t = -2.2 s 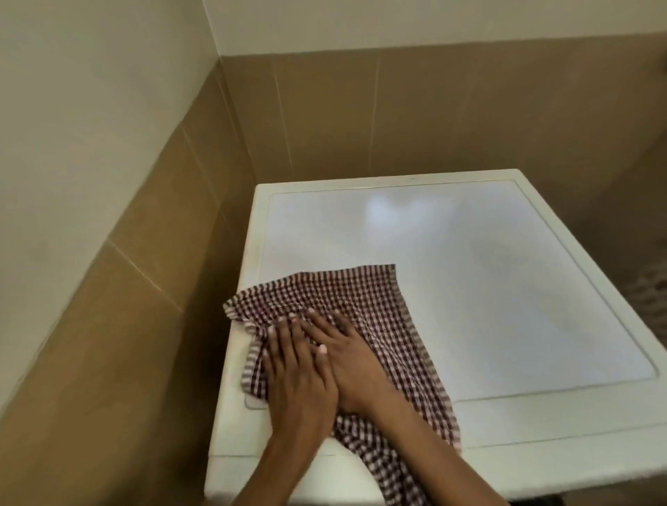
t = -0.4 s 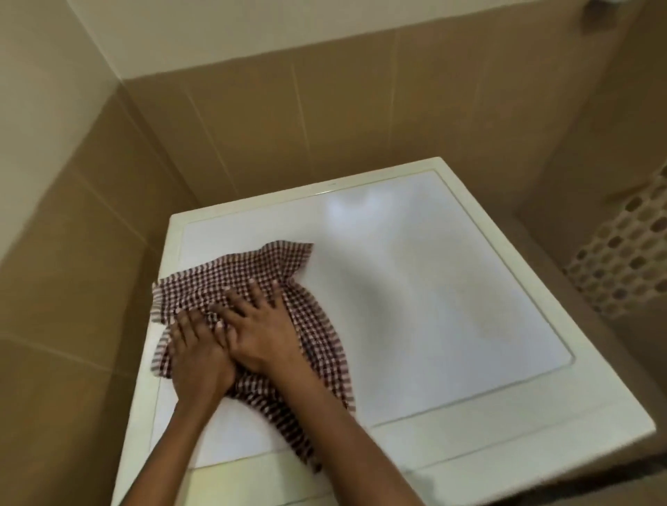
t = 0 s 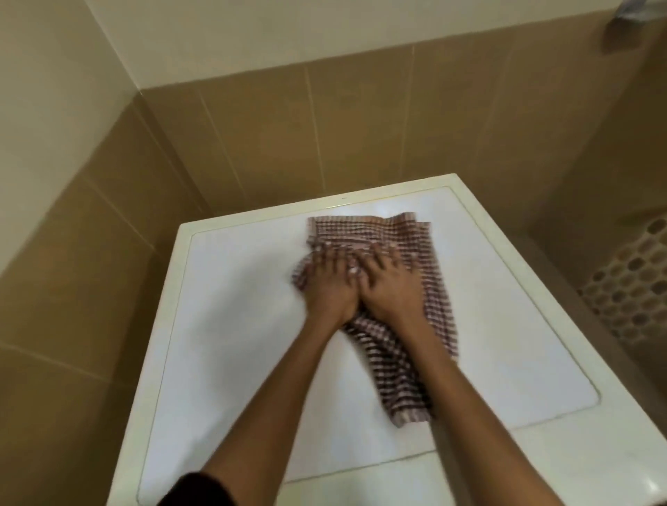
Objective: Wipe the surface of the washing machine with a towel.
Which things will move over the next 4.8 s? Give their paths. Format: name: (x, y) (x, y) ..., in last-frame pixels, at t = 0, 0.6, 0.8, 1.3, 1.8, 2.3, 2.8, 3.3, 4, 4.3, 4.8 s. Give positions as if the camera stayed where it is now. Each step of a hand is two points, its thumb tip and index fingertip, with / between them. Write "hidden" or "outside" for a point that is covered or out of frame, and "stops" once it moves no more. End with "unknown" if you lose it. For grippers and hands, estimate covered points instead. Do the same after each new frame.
maroon and white checkered towel: (254, 318) (247, 282) (247, 261) (349, 234) (466, 242) (381, 317) (529, 370) (470, 444) outside outside outside

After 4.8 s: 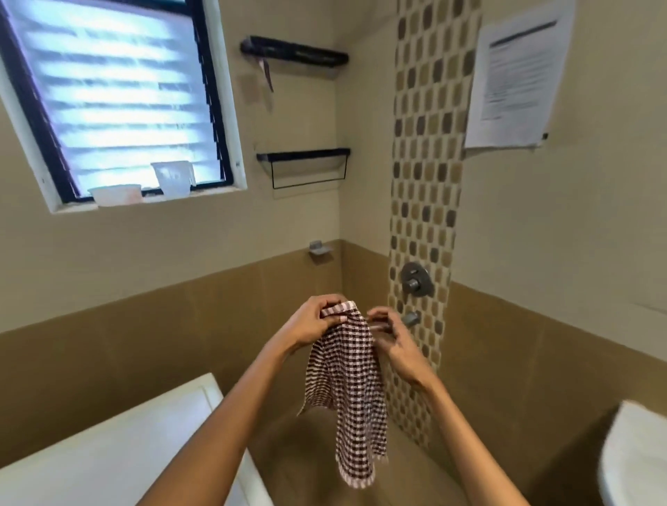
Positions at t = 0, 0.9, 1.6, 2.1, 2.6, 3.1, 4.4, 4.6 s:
maroon and white checkered towel: (349, 386) (298, 338) (298, 349) (296, 326) (284, 326) (263, 285) (297, 349) (301, 349)
left hand: (344, 317)/(352, 310) (278, 280)/(277, 276) (221, 284)/(217, 284) (279, 236)/(283, 231) (287, 235)/(290, 228) (266, 201)/(264, 203) (241, 348)/(243, 314) (237, 337)/(247, 324)
right hand: (366, 338)/(361, 321) (361, 301)/(352, 299) (381, 260)/(377, 264) (297, 222)/(296, 226) (291, 236)/(299, 234) (235, 345)/(270, 295) (324, 325)/(318, 325) (331, 318)/(339, 320)

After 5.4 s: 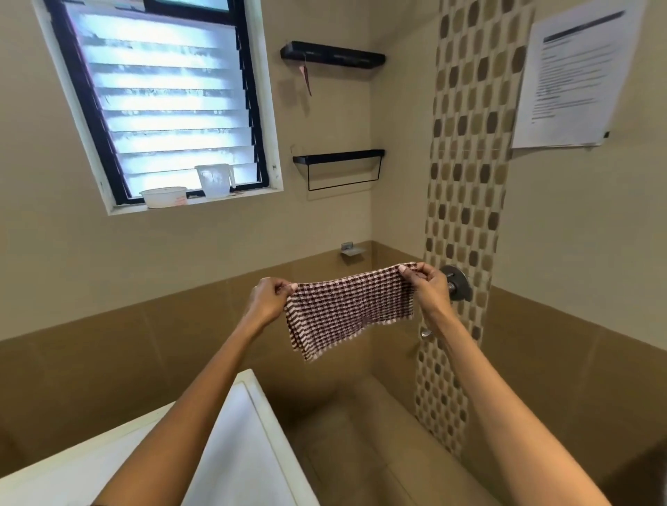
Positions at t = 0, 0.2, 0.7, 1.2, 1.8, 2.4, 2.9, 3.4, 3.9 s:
maroon and white checkered towel: (349, 308) (349, 300) (359, 252) (335, 278) (379, 247) (362, 210) (332, 167) (324, 142) (317, 155)
left hand: (292, 285)/(295, 290) (280, 259)/(292, 265) (358, 166)/(361, 197) (344, 213)/(342, 231) (354, 251)/(386, 269) (347, 208)/(348, 203) (324, 167)/(315, 159) (315, 140)/(310, 138) (312, 154)/(306, 154)
right hand: (400, 270)/(400, 272) (402, 258)/(404, 256) (357, 229)/(337, 232) (351, 253)/(339, 230) (394, 229)/(378, 217) (376, 206)/(368, 194) (344, 163)/(340, 158) (333, 136)/(330, 133) (328, 151)/(326, 151)

